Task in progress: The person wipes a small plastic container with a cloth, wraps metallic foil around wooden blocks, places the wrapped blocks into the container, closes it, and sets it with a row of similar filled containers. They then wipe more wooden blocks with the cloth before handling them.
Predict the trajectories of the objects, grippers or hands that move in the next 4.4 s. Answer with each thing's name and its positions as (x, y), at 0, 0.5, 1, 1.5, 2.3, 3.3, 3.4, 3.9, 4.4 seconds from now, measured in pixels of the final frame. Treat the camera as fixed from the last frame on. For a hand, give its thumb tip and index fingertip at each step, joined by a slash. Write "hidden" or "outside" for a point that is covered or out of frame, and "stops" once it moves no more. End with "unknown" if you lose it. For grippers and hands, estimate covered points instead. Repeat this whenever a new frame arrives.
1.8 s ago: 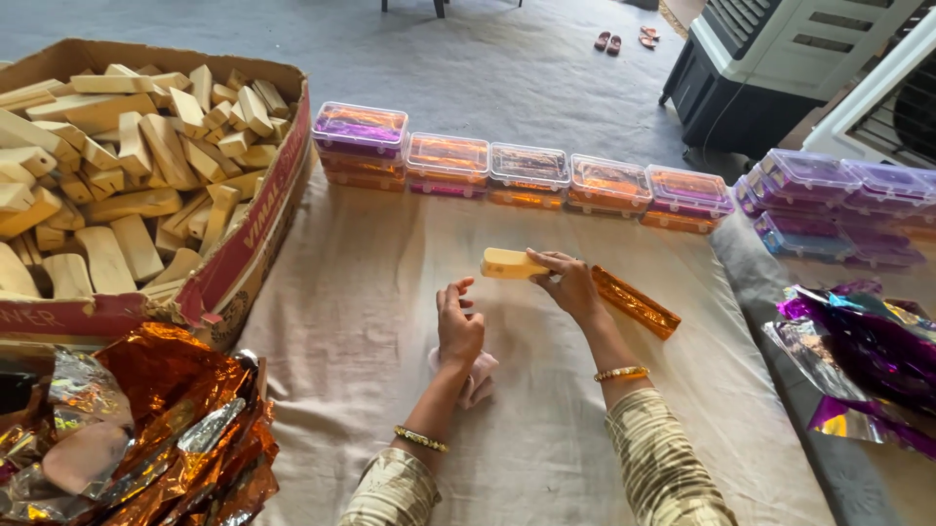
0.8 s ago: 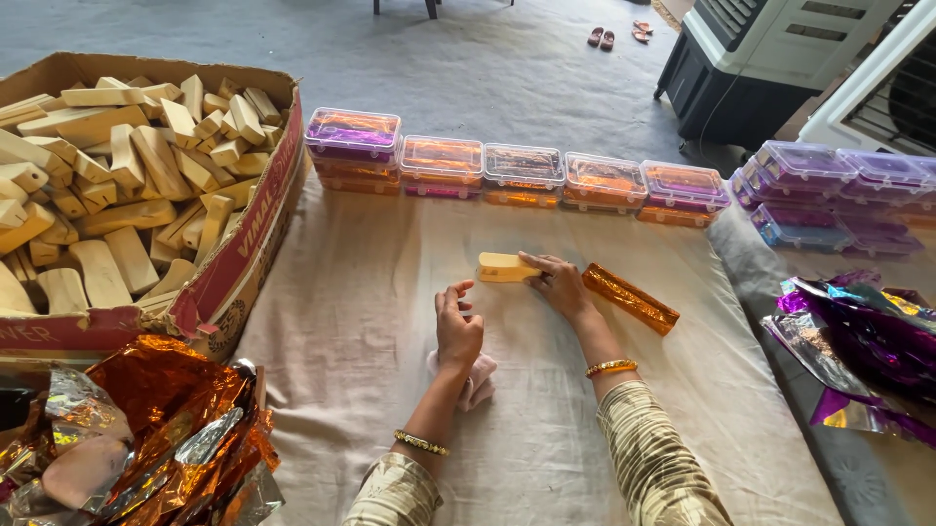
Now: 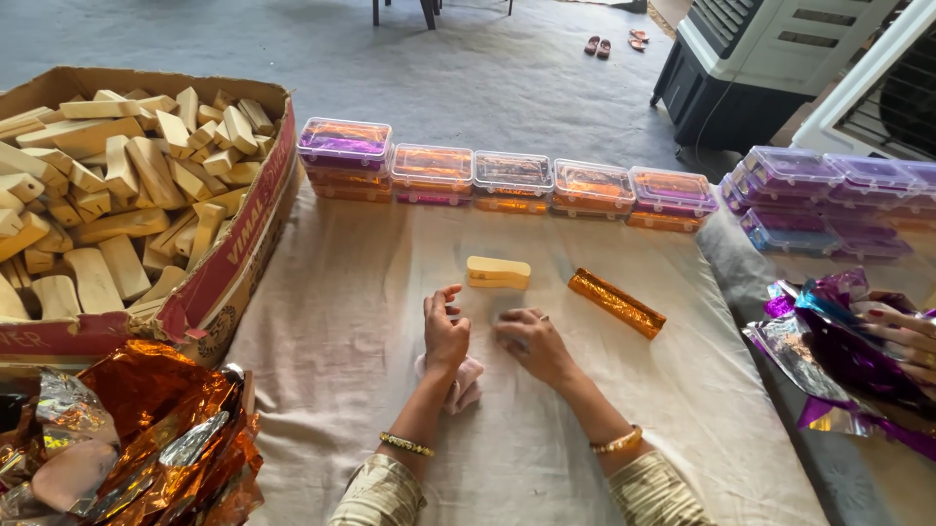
pink cloth: (459, 381) (473, 376) (454, 382) (441, 392) (436, 388) stops
left hand: (460, 321)/(460, 288) (459, 308)/(457, 280) (418, 323)/(423, 306) outside/(282, 468) (53, 357)/(42, 270) (193, 277)/(195, 262) (188, 278)/(192, 268) (195, 273)/(190, 270) (180, 262)/(184, 254)
right hand: (505, 342)/(498, 321) (477, 379)/(469, 347) (486, 370)/(474, 338) (475, 400)/(454, 391) (456, 428)/(434, 404) stops

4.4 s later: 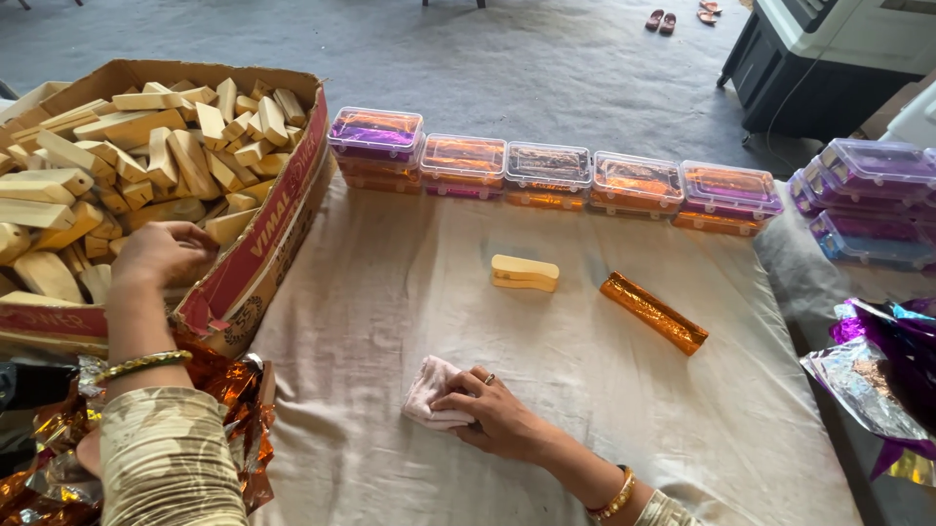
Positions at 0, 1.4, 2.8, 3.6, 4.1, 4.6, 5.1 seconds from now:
pair of wooden blocks: hidden hidden (188, 241) (427, 304) (442, 307) (452, 330) (419, 316)
left hand: (212, 256)/(217, 248) (226, 235)/(226, 241) (215, 243)/(206, 210) (437, 274)/(420, 264) (441, 283)/(419, 258) (443, 295)/(446, 275) (471, 318)/(476, 315)
right hand: (457, 436)/(434, 412) (461, 436)/(438, 413) (460, 433)/(438, 408) (465, 437)/(443, 411) (472, 390)/(471, 360) (481, 373)/(481, 333) (516, 295)/(516, 263)

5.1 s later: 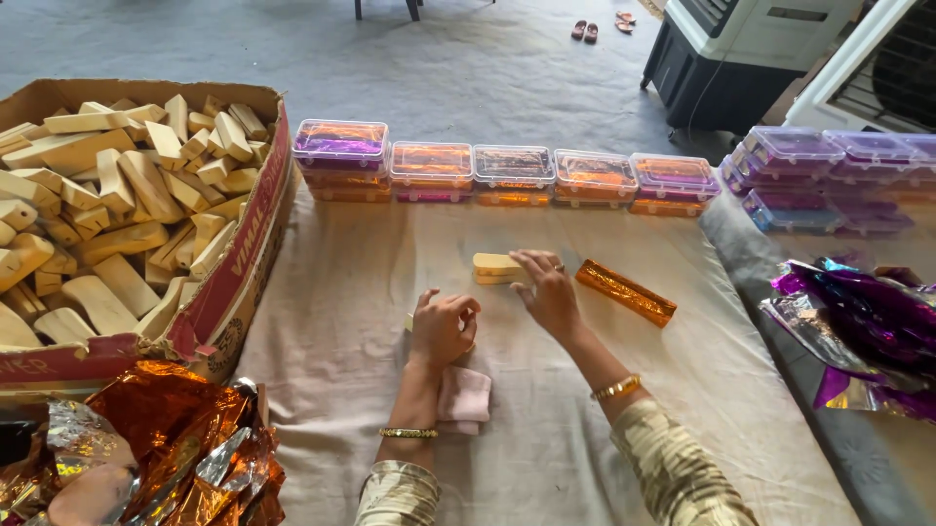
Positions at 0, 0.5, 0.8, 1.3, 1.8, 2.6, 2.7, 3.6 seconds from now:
pale wooden block with dark mark: (500, 269) (503, 272) (522, 310) (536, 319) (536, 319) (534, 316) stops
left hand: (472, 315)/(476, 311) (470, 319)/(473, 317) (486, 313)/(492, 300) (523, 324)/(527, 297) (525, 322)/(529, 295) (517, 324)/(529, 295) (518, 324)/(529, 295) (386, 338)/(372, 320)
right hand: (511, 288)/(510, 257) (518, 281)/(503, 254) (541, 319)/(527, 290) (569, 338)/(565, 298) (573, 330)/(566, 302) stops

